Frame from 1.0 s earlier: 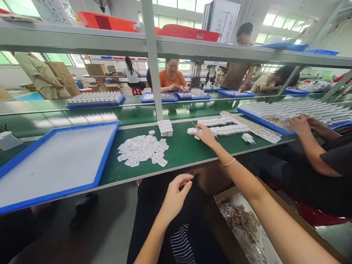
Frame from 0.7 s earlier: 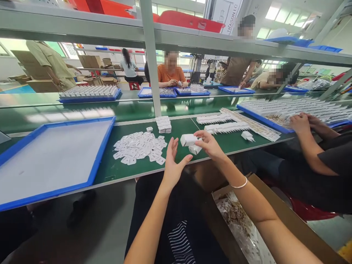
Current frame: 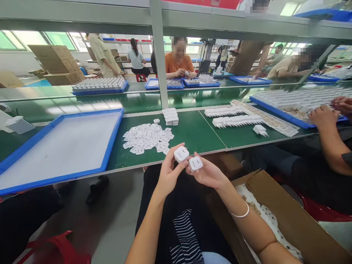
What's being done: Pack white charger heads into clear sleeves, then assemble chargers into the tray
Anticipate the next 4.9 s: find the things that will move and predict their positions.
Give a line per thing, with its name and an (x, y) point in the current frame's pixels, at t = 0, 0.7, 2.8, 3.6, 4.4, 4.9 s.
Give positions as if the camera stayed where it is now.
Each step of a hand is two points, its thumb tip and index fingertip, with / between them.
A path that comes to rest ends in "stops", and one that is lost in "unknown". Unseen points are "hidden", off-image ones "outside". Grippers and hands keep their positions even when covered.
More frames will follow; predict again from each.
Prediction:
pair of white chargers: (188, 158) (182, 179) (84, 165) stops
pair of white chargers: (260, 130) (260, 130) (232, 134) (160, 215) (142, 228) (140, 236)
left hand: (186, 161)/(183, 145) (183, 185)/(182, 165) (159, 199)/(157, 188) (168, 212)/(165, 200) (144, 215)/(144, 208) (144, 221)/(142, 212)
right hand: (193, 153)/(185, 157) (190, 168)/(177, 166) (221, 137)/(232, 131) (165, 222)/(162, 198) (157, 211)/(152, 191) (182, 133)/(179, 132)

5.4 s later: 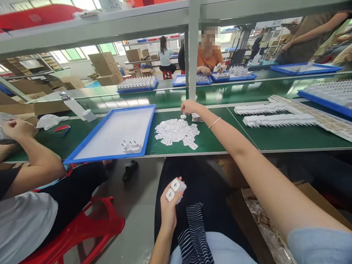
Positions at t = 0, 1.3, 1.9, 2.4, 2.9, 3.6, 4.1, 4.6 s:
pair of white chargers: (175, 190) (196, 103) (192, 109) (193, 110) (194, 110) (196, 118) (195, 117) (197, 120)
small stack of white faceplates: hidden (197, 97) (194, 101) (193, 101) (193, 100) (194, 107) hidden hidden
left hand: (183, 189)/(177, 178) (202, 105)/(203, 101) (200, 112)/(200, 105) (201, 113)/(201, 106) (202, 114)/(203, 106) (201, 124)/(205, 118) (198, 123)/(204, 119) (202, 125)/(205, 123)
right hand: (181, 115)/(181, 113) (201, 102)/(196, 96) (199, 103)/(195, 102) (197, 102)/(195, 101) (195, 103)/(193, 108) (202, 108)/(194, 110) (202, 112)/(199, 111) (202, 116)/(198, 115)

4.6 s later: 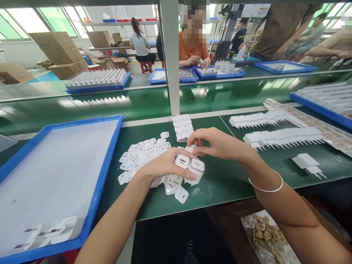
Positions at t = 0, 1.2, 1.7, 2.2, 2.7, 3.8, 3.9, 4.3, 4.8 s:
pair of white chargers: (190, 165) (180, 145) (181, 147) (181, 147) (182, 148) (182, 148) (182, 148) (187, 154) (188, 155)
small stack of white faceplates: hidden (169, 130) (170, 131) (171, 131) (172, 132) (174, 132) (173, 130) (180, 135) (183, 134)
white charger faceplate: (191, 149) (191, 138) (188, 141) (187, 142) (188, 143) (188, 144) (187, 143) (195, 150) (196, 152)
left hand: (200, 181)/(203, 169) (187, 147)/(188, 132) (186, 147)/(191, 133) (185, 147)/(191, 132) (186, 148)/(193, 134) (191, 150)/(194, 136) (192, 150)/(193, 136) (194, 157)/(199, 143) (196, 161)/(198, 149)
right hand: (196, 150)/(189, 150) (193, 137)/(191, 131) (191, 140)/(189, 134) (189, 141)/(187, 135) (188, 143)/(187, 135) (189, 144)/(192, 138) (189, 146)/(191, 137) (188, 142)/(193, 136) (193, 130)/(198, 131)

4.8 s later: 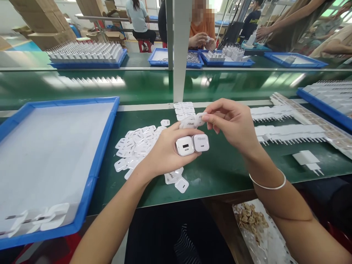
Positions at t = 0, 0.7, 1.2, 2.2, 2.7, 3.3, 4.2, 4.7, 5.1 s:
white charger faceplate: (200, 119) (212, 108) (190, 143) (188, 147) (189, 146) (189, 145) (186, 145) stops
left hand: (200, 152)/(204, 139) (200, 148)/(203, 131) (199, 147)/(204, 138) (199, 148)/(202, 145) (197, 147)/(207, 141) (196, 146)/(203, 137) (205, 150)/(207, 135) (205, 150)/(206, 135) (201, 150)/(205, 135)
right hand: (202, 117)/(206, 119) (215, 108)/(216, 108) (194, 143)/(192, 138) (189, 144)/(187, 143) (188, 144)/(190, 143) (189, 145)/(198, 128) (195, 146)/(197, 123) (193, 149)/(193, 125) (195, 148)/(193, 126)

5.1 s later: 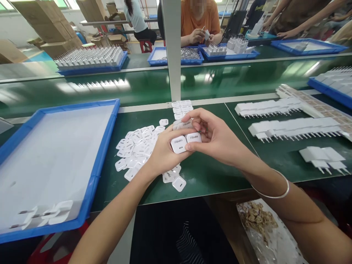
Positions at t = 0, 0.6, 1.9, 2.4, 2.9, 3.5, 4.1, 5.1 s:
pair of white chargers: (186, 142) (184, 141) hidden (77, 149) stops
pair of white chargers: (322, 157) (322, 157) (322, 157) (325, 149) (248, 127) (170, 133) (178, 142) (179, 142)
small stack of white faceplates: (183, 125) (180, 120) hidden (217, 129) (197, 123) (172, 115) (174, 126) (174, 125)
white charger faceplate: hidden hidden hidden hidden hidden hidden (199, 113) (188, 140)
right hand: (188, 148)/(184, 125) (197, 117)/(189, 113) (229, 105)/(227, 96) (306, 147)/(321, 147) (227, 136)/(248, 118) (189, 117)/(188, 119) (197, 116)/(196, 116) (187, 141)/(187, 138)

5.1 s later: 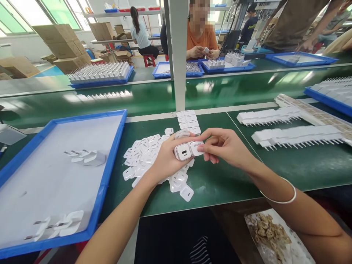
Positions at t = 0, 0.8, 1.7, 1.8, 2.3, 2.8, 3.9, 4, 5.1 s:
pair of white chargers: (189, 150) (190, 152) (193, 154) (194, 158) (195, 159) (193, 155) stops
small stack of white faceplates: (183, 134) (184, 136) (188, 139) (191, 140) (190, 143) (189, 140) stops
white charger faceplate: (197, 148) (197, 149) (200, 153) (202, 157) (203, 159) (200, 154) hidden hidden hidden
white charger faceplate: hidden hidden hidden hidden (196, 142) (196, 139) (191, 155) stops
left hand: (198, 156)/(201, 140) (198, 157)/(202, 141) (201, 165)/(205, 148) (203, 168)/(207, 152) (202, 172)/(206, 154) (200, 166)/(202, 151) (200, 159)/(203, 153) (201, 159)/(203, 153) (198, 158)/(201, 156)
right hand: (197, 150)/(196, 146) (197, 149)/(201, 146) (196, 145)/(193, 133) (197, 141)/(196, 136) (199, 140)/(197, 143) (199, 139)/(193, 136) (192, 157)/(195, 153) (193, 157)/(196, 153) (192, 157)/(199, 156)

